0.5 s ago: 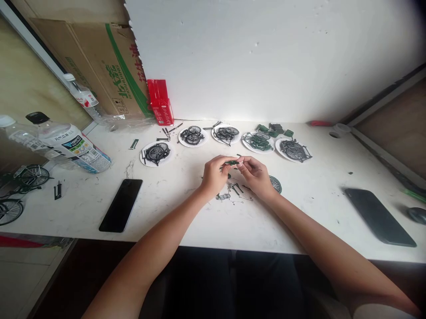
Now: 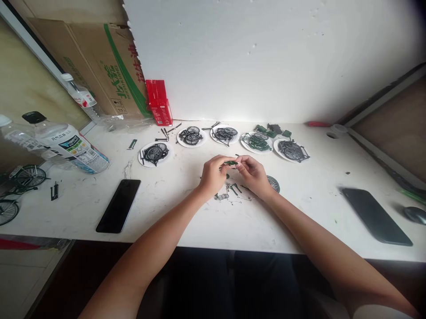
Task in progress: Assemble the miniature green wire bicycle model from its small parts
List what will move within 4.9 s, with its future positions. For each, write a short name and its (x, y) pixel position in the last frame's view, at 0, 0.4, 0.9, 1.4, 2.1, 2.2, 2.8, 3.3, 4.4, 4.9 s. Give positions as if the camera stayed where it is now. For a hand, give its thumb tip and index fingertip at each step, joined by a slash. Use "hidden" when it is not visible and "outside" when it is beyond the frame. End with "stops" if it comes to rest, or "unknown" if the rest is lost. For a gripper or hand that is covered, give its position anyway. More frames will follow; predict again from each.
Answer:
left hand: (228, 164)/(238, 160) (236, 163)/(239, 159) (236, 163)/(234, 159) (236, 163)/(234, 159) (237, 163)/(233, 160) (237, 163)/(234, 161) (234, 162)/(232, 159) (235, 162)/(232, 159) stops

